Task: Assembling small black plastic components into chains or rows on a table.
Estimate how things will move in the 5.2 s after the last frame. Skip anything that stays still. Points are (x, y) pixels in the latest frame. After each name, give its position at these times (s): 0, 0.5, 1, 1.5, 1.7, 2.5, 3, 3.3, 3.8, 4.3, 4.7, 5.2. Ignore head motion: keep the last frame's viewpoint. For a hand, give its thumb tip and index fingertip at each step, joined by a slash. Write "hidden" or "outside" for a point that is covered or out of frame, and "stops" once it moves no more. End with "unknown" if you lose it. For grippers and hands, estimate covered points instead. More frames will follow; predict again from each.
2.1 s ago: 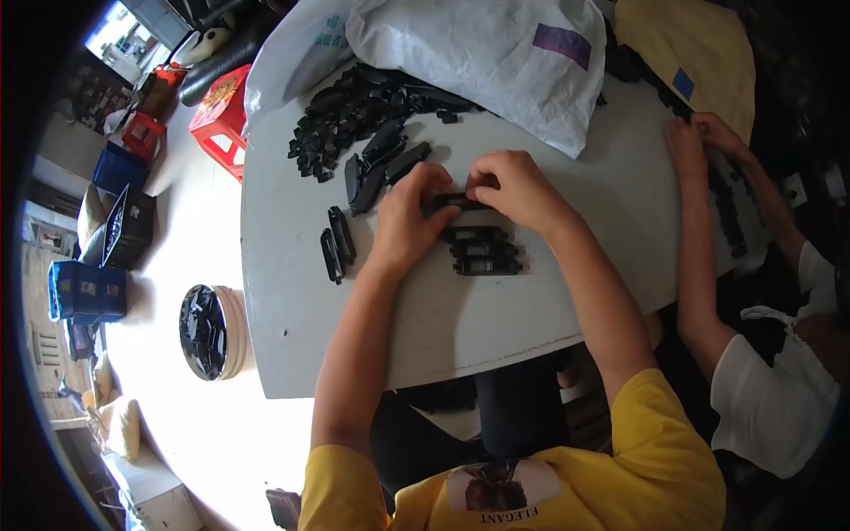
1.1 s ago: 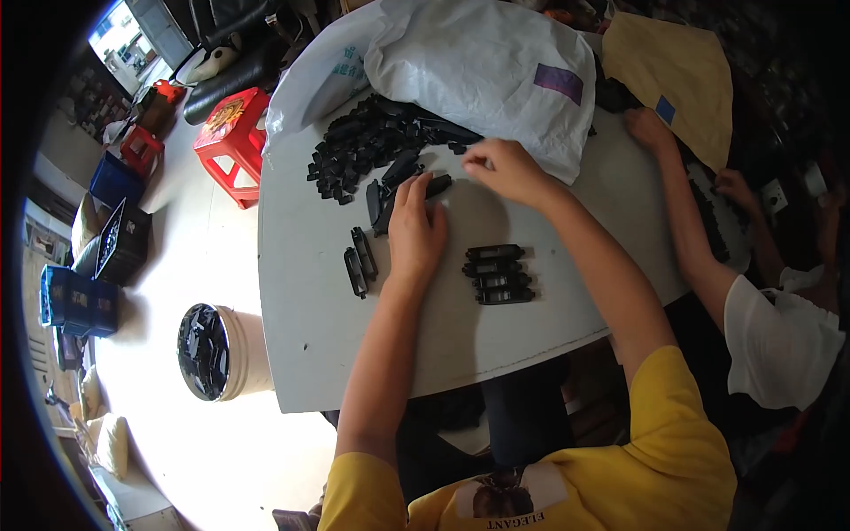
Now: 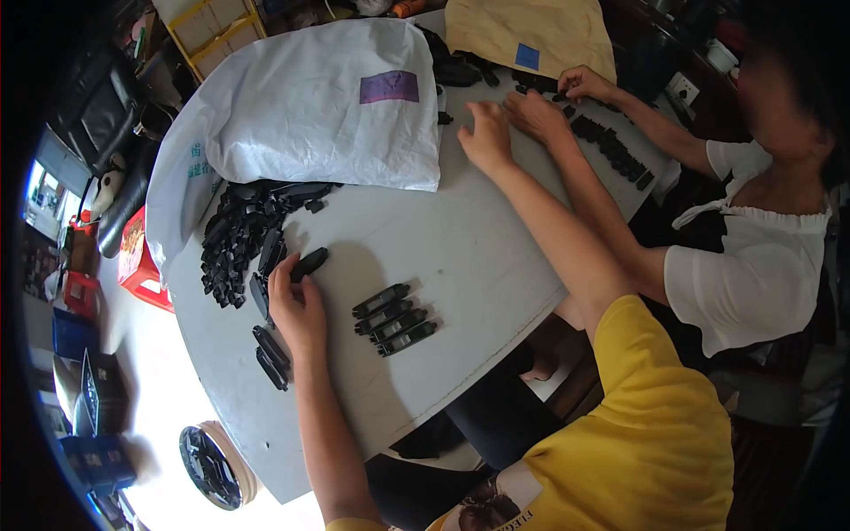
long black plastic housing: (309, 263) (312, 268) (318, 266) (323, 265) (322, 266) (340, 273) (341, 270) (347, 277) (345, 289) (356, 297) (351, 298) (371, 304)
handful of black plastic parts: hidden hidden hidden (478, 164) (411, 202) (333, 201) stops
small black plastic clip: hidden hidden hidden hidden hidden (364, 221) (377, 223) (353, 252) (359, 273) hidden hidden hidden
left hand: (302, 279)/(294, 254) (303, 284)/(301, 262) (310, 282)/(307, 261) (317, 268)/(314, 254) (317, 269)/(312, 255) (318, 269)/(317, 255) (338, 286)/(328, 262) (353, 285)/(339, 269) (360, 289)/(351, 270) (375, 302)/(368, 279) (370, 301)/(366, 280) (281, 282)/(264, 273)
right hand: (460, 128)/(462, 106) (484, 88)/(504, 65) (497, 89)/(517, 80) (472, 196)/(474, 165) (421, 247)/(413, 213) (369, 225)/(355, 217) (377, 225)/(382, 214) (365, 250)/(361, 242) (362, 272)/(365, 265) (375, 277)/(381, 265) (375, 281)/(379, 270) (400, 191)/(406, 183)

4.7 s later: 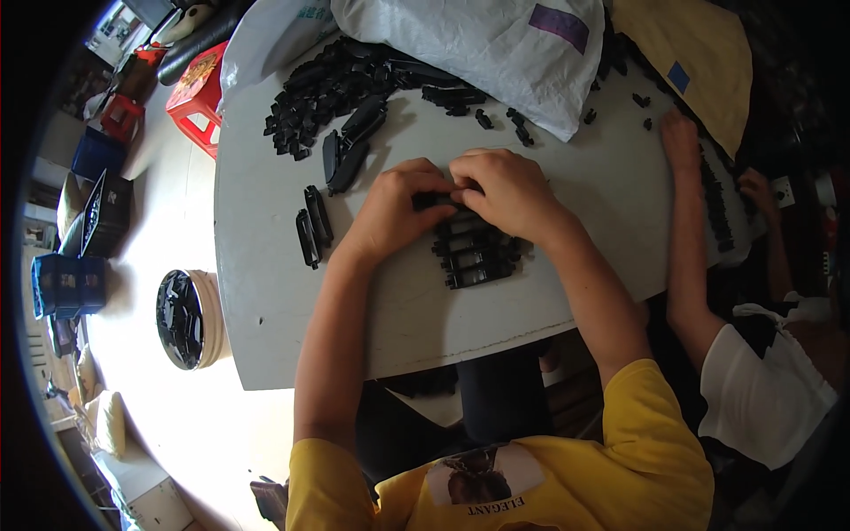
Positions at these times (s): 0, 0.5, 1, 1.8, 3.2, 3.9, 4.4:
long black plastic housing: (434, 200) (453, 215) stops
long black plastic housing: (348, 166) (356, 151) (367, 146) (428, 174) (442, 194) hidden hidden
long black plastic housing: (308, 239) (308, 239) (308, 239) (308, 239) (308, 239) (330, 168) (422, 173)
small black plastic clip: (525, 135) (522, 133) (481, 157) (447, 172) hidden hidden hidden
left hand: (445, 214)/(452, 190) (360, 152)/(346, 134) (364, 162)/(358, 130) (431, 185)/(429, 163) (272, 239)/(294, 217) (326, 173)/(299, 133) (417, 181)/(419, 153)
right hand: (460, 196)/(472, 187) (522, 124)/(531, 120) (486, 158)/(488, 148) (452, 171)/(450, 162) (455, 181)/(467, 178) (492, 158)/(500, 155) (491, 165)/(505, 139)

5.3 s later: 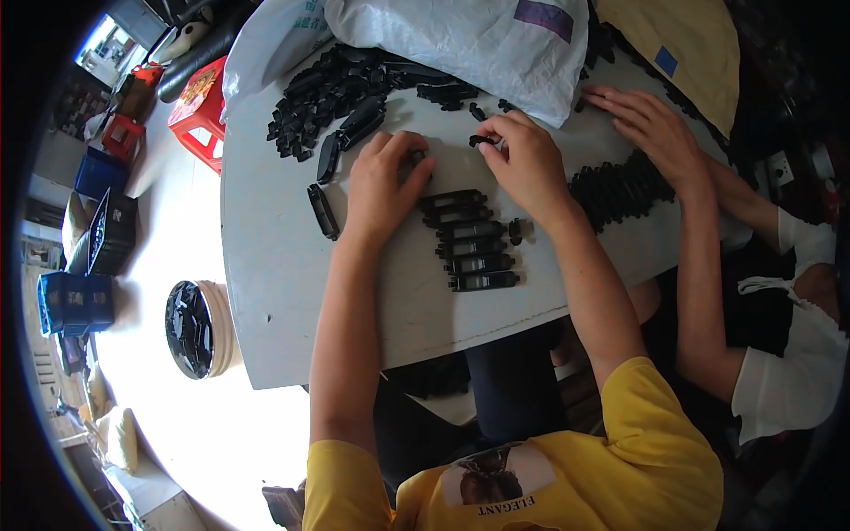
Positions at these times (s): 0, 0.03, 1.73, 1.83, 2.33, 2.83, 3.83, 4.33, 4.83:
long black plastic housing: (412, 161) (412, 162) (434, 187) (436, 196) hidden hidden hidden hidden hidden
row of black plastic housings: (470, 242) (470, 242) (467, 240) (462, 251) (429, 277) (431, 272) (424, 267) (425, 265) (424, 283)
small black plastic clip: hidden hidden hidden hidden hidden hidden hidden (366, 186) (400, 198)
small black plastic clip: hidden hidden hidden hidden hidden hidden hidden (359, 159) (378, 171)
left hand: (426, 165)/(424, 146) (425, 166)/(424, 145) (508, 255)/(449, 201) (486, 274)/(445, 214) (458, 317)/(446, 245) (457, 315)/(477, 262) (466, 319)/(490, 266) (457, 321)/(486, 269) (448, 340)/(477, 289)
right hand: (485, 147)/(485, 133) (484, 146)/(485, 133) (454, 183)/(456, 178) (455, 195)/(456, 191) (509, 208)/(512, 190) (503, 168)/(501, 150) (369, 131)/(353, 109) (398, 180)/(358, 177) (403, 201)/(413, 190)

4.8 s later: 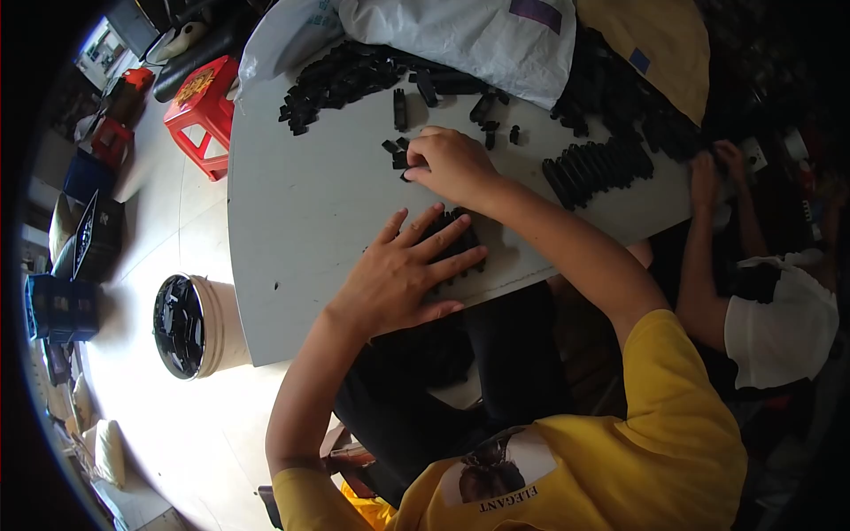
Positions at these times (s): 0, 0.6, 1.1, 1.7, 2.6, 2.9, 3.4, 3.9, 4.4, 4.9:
small black plastic clip: (406, 175) (464, 186) (473, 210) hidden hidden hidden hidden hidden hidden hidden
small black plastic clip: hidden (430, 132) (430, 132) (430, 132) (458, 213) (457, 213) hidden hidden hidden hidden
small black plastic clip: (400, 162) (400, 162) (400, 162) (400, 162) (400, 162) (400, 162) (400, 162) (408, 172) (440, 190) (438, 228)
left hand: (457, 304)/(484, 250) (481, 304)/(476, 244) (485, 297)/(483, 242) (485, 291)/(483, 240) (482, 288)/(474, 242) (480, 290)/(476, 243) (482, 289)/(475, 245) (482, 290)/(475, 247) (476, 292)/(466, 258) (468, 291)/(463, 260)
right hand: (409, 177)/(418, 168) (465, 188)/(468, 182) (483, 210)/(483, 204) (448, 146)/(453, 144) (466, 208)/(463, 200) (471, 217)/(470, 213) (485, 142)/(470, 137) (419, 170)/(419, 165) (455, 186)/(444, 181) (452, 223)/(447, 217)

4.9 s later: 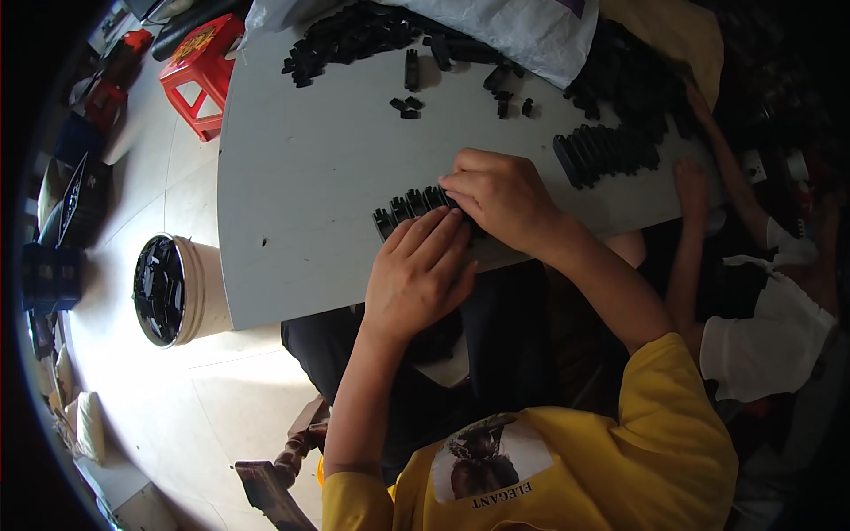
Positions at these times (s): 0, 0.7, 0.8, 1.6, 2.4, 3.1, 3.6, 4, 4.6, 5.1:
small black plastic clip: (414, 102) (414, 102) (414, 102) (414, 102) (408, 104) (431, 191) (433, 191) hidden hidden hidden
small black plastic clip: (409, 114) (409, 114) (409, 114) (409, 114) (409, 114) (409, 114) (409, 114) (400, 98) (445, 163) (416, 195)
left hand: (467, 262)/(465, 227) (439, 261)/(447, 228) (440, 260)/(449, 227) (418, 256)/(424, 230) (456, 256)/(461, 229) (462, 256)/(459, 238) (460, 256)/(462, 238) (444, 257)/(443, 232) (443, 258)/(439, 235) (444, 257)/(439, 239)
right hand: (454, 189)/(450, 182) (440, 201)/(451, 201) (442, 200)/(453, 200) (422, 220)/(430, 220) (412, 115)/(417, 114) (446, 191)/(440, 182) (461, 195)/(450, 192) (413, 103)/(398, 96) (445, 164)/(442, 151) (429, 190)/(422, 184)

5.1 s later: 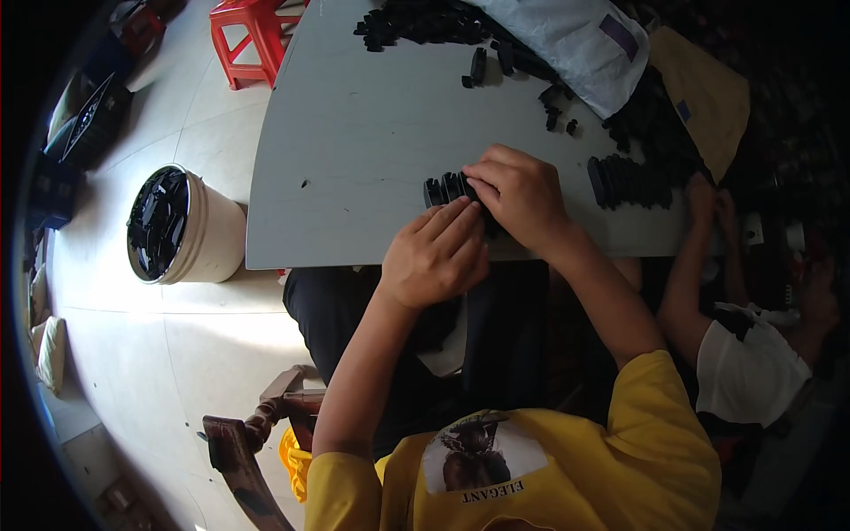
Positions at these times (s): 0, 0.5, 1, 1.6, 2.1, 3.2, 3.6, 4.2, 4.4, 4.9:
small black plastic clip: (466, 81) (466, 81) (465, 81) (492, 152) (466, 172) (453, 183) hidden hidden hidden hidden
small black plastic clip: hidden hidden hidden hidden hidden hidden hidden (387, 58) (419, 93) (428, 98)
small black plastic clip: hidden hidden hidden hidden hidden hidden hidden (383, 69) (417, 110) (448, 132)
left hand: (476, 241)/(476, 223) (476, 240)/(472, 226) (470, 241)/(477, 222) (469, 236)/(468, 221) (473, 236)/(469, 222) (474, 234)/(468, 227) (453, 231)/(454, 211) (455, 239)/(452, 218) (451, 238)/(449, 216) (446, 234)/(447, 215)
right hand: (474, 177)/(469, 170) (471, 186)/(469, 185) (465, 86)/(466, 78) (500, 157)/(483, 145) (475, 169)/(469, 162) (471, 193)/(472, 196) (472, 150)/(449, 144) (427, 86)/(389, 65) (460, 117)/(418, 101) (448, 123)/(437, 113)

